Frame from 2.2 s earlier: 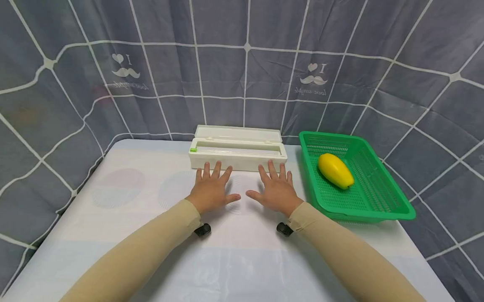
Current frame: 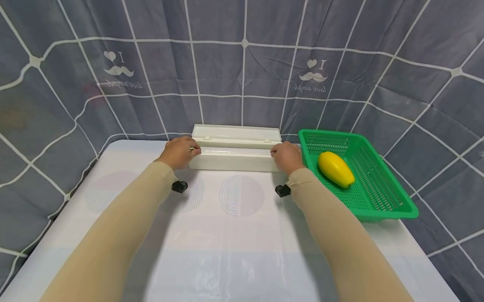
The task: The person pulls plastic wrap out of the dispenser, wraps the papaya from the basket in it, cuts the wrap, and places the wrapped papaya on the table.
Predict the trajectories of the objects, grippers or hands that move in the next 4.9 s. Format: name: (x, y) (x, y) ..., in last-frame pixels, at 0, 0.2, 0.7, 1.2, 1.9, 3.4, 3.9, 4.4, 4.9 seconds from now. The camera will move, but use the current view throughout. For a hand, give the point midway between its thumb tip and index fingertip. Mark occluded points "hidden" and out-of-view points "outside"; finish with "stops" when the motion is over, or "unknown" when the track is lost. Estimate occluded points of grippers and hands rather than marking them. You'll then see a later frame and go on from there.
clear plastic wrap sheet: hidden hidden hidden hidden (236, 151) (239, 147) (239, 145) (240, 143) (240, 140)
left hand: (197, 152) (197, 151) (197, 149) (198, 150) (198, 149) (197, 146) (196, 142) (195, 136) (194, 130)
right hand: (269, 153) (270, 152) (271, 152) (271, 153) (269, 153) (277, 150) (280, 145) (283, 142) (286, 137)

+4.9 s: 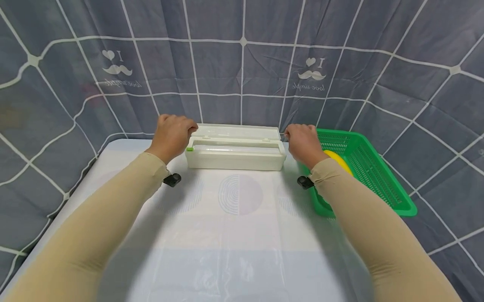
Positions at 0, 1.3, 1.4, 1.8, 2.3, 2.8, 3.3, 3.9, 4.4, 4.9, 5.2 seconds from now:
clear plastic wrap sheet: (239, 138) (241, 131) (241, 131) (241, 129) (241, 127) (241, 130) (240, 138) (240, 155) (241, 164) (240, 163) (240, 160)
left hand: (193, 129) (188, 114) (187, 113) (184, 110) (182, 107) (178, 110) (174, 127) (174, 156) (176, 172) (174, 168) (174, 160)
right hand: (284, 136) (296, 123) (297, 123) (300, 119) (305, 117) (308, 122) (311, 136) (310, 161) (307, 177) (307, 177) (309, 170)

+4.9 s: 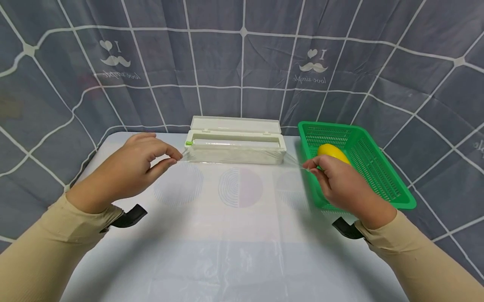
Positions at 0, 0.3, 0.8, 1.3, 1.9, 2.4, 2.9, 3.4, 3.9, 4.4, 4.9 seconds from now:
clear plastic wrap sheet: (240, 156) (240, 153) (240, 135) (241, 129) (241, 136) (238, 168) (238, 186) (237, 191) stops
left hand: (174, 161) (174, 153) (173, 122) (173, 110) (171, 128) (170, 189) (179, 222) (184, 237) (188, 233) (191, 227) (191, 220)
right hand: (307, 171) (309, 164) (315, 135) (318, 126) (320, 141) (311, 192) (298, 225) (290, 236) (288, 239) (287, 241) (287, 244)

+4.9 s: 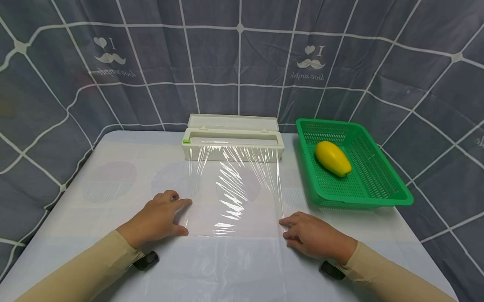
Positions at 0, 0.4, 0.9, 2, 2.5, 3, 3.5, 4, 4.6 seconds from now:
yellow papaya: (333, 159) (333, 159) (333, 159) (333, 159) (333, 159) (330, 159) (329, 159) (330, 158) (337, 138)
right hand: (283, 242) (285, 246) (297, 228) (335, 148) (333, 159) (331, 159) (330, 158) (332, 158) (336, 139)

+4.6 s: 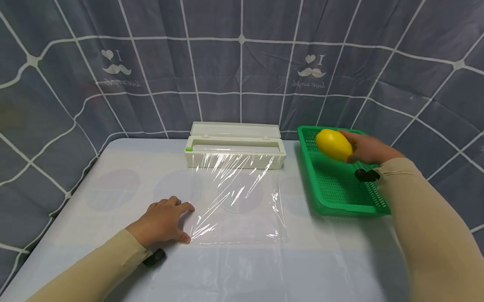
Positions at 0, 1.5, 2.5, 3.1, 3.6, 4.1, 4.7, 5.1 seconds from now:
yellow papaya: (335, 145) (235, 189) (231, 198) stops
right hand: (338, 145) (240, 187) (234, 196) (231, 196) (233, 196) (235, 196) stops

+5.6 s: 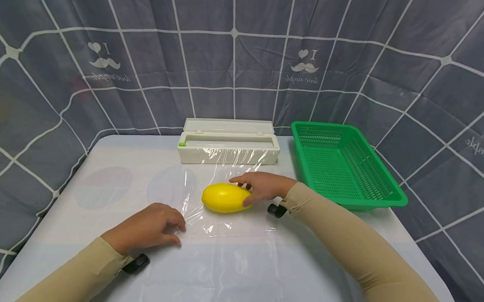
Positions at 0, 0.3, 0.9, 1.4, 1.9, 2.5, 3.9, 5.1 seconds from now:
yellow papaya: (226, 198) (226, 200) (227, 199) (227, 199) (227, 199) (227, 199) (229, 188) (230, 179)
clear plastic wrap sheet: (229, 193) (229, 194) (229, 193) (229, 192) (229, 192) (228, 189) (229, 176) (229, 171)
left hand: (179, 239) (176, 243) (175, 240) (175, 229) (175, 227) (176, 227) (179, 193) (183, 170)
right hand: (233, 194) (234, 194) (248, 192) (272, 238) (274, 234) (277, 230) (278, 194) (273, 170)

